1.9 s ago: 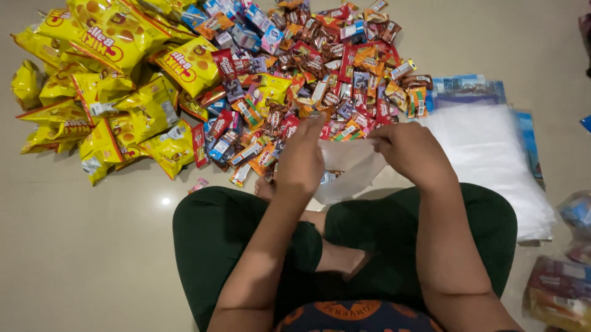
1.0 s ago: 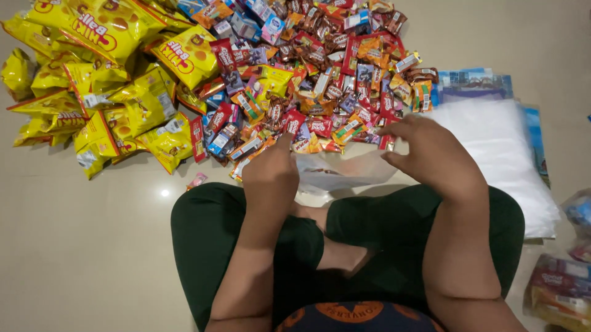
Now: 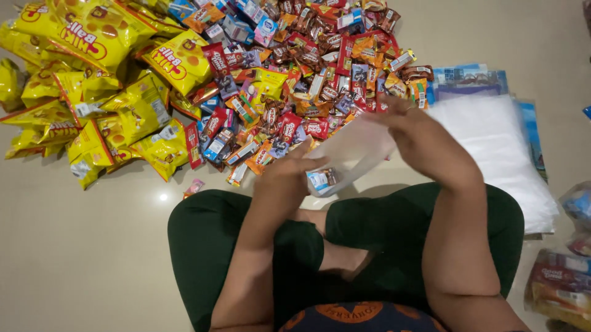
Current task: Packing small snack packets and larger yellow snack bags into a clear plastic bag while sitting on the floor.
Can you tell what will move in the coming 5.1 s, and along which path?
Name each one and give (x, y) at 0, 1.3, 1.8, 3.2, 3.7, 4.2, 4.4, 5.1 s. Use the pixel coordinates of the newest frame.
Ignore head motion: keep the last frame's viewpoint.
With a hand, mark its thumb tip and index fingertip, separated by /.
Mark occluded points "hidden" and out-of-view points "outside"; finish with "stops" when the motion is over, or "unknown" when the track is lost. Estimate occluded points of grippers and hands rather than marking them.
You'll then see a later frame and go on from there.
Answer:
clear plastic bag: (349, 155) (338, 154) (356, 169) (357, 161) (353, 168) (350, 159) (345, 159) (351, 169)
small pink candy: hidden hidden hidden hidden hidden (374, 80) (317, 170) hidden
left hand: (301, 182)/(328, 160) (325, 216)/(333, 162) (321, 210)/(332, 158) (316, 197)/(336, 157) (312, 203)/(337, 161) (306, 185)/(317, 142) (297, 182)/(313, 140) (305, 210)/(346, 178)
right hand: (398, 124)/(366, 115) (361, 175)/(346, 148) (384, 158)/(376, 143) (410, 106)/(408, 103) (396, 106)/(395, 103) (370, 80)/(378, 78) (379, 121)/(367, 101) (380, 122)/(385, 121)

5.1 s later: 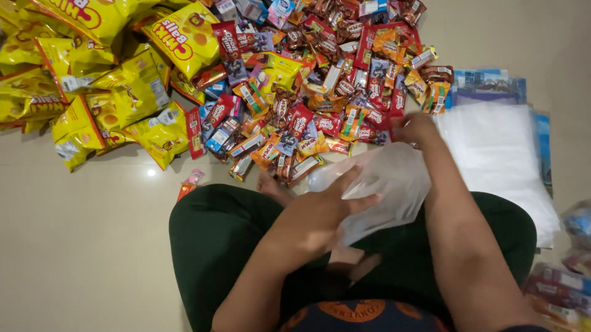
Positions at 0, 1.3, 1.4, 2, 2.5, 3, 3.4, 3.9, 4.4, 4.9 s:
clear plastic bag: (383, 189) (376, 201) (382, 200) (381, 196) (384, 199) (366, 211) (374, 199) (367, 202) (367, 200) (360, 203)
slim orange wafer bar: (412, 121) (412, 121) (412, 121) (397, 130) (476, 101) (357, 195) hidden hidden hidden hidden
orange snack packet: (326, 102) (326, 102) (326, 102) (326, 102) (326, 102) (326, 102) (326, 102) (328, 102) (410, 207) (344, 194)
left hand: (328, 228)/(377, 199) (329, 223)/(349, 171) (327, 223)/(349, 170) (358, 234)/(355, 176) (325, 222)/(352, 169) (324, 217)/(344, 167) (344, 237)/(341, 166) (325, 219)/(341, 165) (355, 251)/(346, 169) (275, 193)/(276, 154)
right hand: (399, 127)/(403, 127) (395, 188)/(381, 179) (446, 151)/(441, 140) (396, 134)/(407, 128) (491, 121)/(492, 91) (373, 202)/(367, 173) (414, 104)/(412, 93) (339, 117)/(342, 110) (395, 212)/(408, 177) (402, 202)/(386, 186)

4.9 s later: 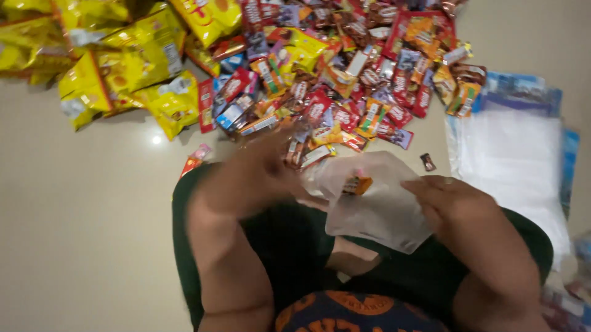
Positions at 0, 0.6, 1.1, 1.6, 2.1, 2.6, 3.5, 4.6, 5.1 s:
clear plastic bag: (374, 201) (373, 199) (373, 206) (373, 206) (375, 236) (368, 191) (378, 182) outside outside
yellow Chiki Balls bag: (173, 103) (172, 101) (159, 93) (423, 199) (451, 216) (406, 221) (365, 181) outside outside
left hand: (286, 180)/(293, 139) (174, 94)/(157, 111) (181, 105)/(131, 95) (409, 255)/(364, 187) (359, 219)/(347, 175) (332, 203)/(335, 164) (320, 155)/(327, 143) (344, 191)/(346, 184) unknown
right hand: (419, 206)/(403, 187) (417, 198)/(400, 173) (415, 198)/(410, 163) (448, 227)/(463, 180) (462, 267)/(520, 220) (432, 258)/(431, 218) (425, 222)/(438, 148) outside outside

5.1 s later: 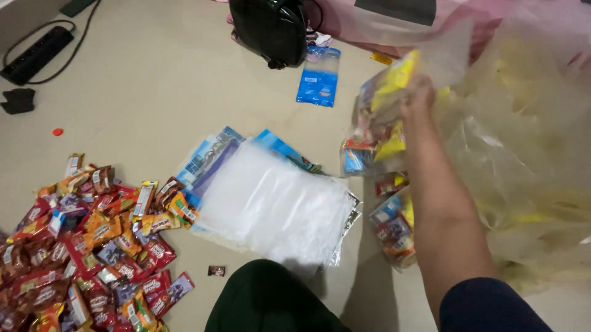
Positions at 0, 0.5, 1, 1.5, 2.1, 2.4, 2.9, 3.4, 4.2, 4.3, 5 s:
clear plastic bag: (402, 92) (425, 93) hidden hidden hidden hidden hidden hidden hidden hidden hidden
clear plastic bag: (272, 203) (272, 203) (279, 198) (205, 263) outside (177, 328) outside outside outside outside outside
right hand: (422, 74)/(416, 79) (510, 72)/(518, 62) (276, 227)/(278, 211) (246, 250)/(241, 251) outside outside outside outside outside outside outside

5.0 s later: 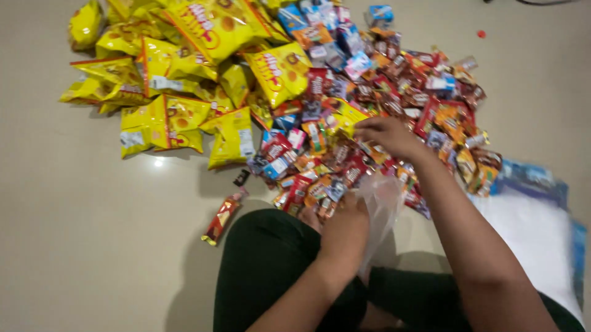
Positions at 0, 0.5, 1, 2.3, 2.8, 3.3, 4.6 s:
clear plastic bag: (379, 212) (347, 211) (381, 209) (391, 227) (455, 253) (472, 265) (457, 266)
small blue milk carton: (279, 165) (276, 170) (442, 203) (380, 229) (428, 264) (423, 263) hidden
left hand: (356, 212)/(359, 207) (362, 232)/(364, 224) (401, 232)/(382, 192) (380, 242)/(371, 203) (433, 281)/(434, 214) (432, 267)/(444, 238) (430, 268)/(442, 248)
right hand: (360, 131)/(355, 125) (283, 171)/(281, 166) (455, 200)/(441, 194) (415, 243)/(410, 218) (514, 207)/(514, 196) (430, 199)/(441, 197) (407, 207)/(414, 199)

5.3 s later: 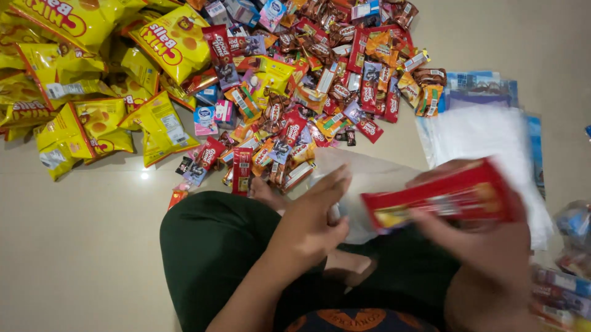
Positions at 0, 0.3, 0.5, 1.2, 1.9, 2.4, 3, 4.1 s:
clear plastic bag: (356, 184) (361, 191) (363, 199) (343, 209) (346, 193) (338, 193) (337, 205) (315, 230)
red Good Time cookie packet: (434, 198) (344, 194) (349, 181) (331, 196) (316, 194) (314, 201) (315, 193) hidden
brown snack packet: (340, 92) (340, 92) (340, 92) (340, 92) (339, 96) (365, 164) hidden (306, 204)
left hand: (345, 220)/(358, 179) (338, 215)/(343, 172) (326, 223)/(345, 171) (306, 190)/(323, 161) (301, 220)/(326, 175) (310, 213)/(320, 161) (317, 209)/(312, 178) (290, 191)/(297, 176)
right hand: (414, 215)/(433, 179) (373, 200)/(372, 181) (405, 204)/(383, 192) (394, 116)/(394, 110) (345, 103)/(354, 97) (409, 184)/(431, 172) (383, 225)/(357, 208) (330, 284)/(329, 256)

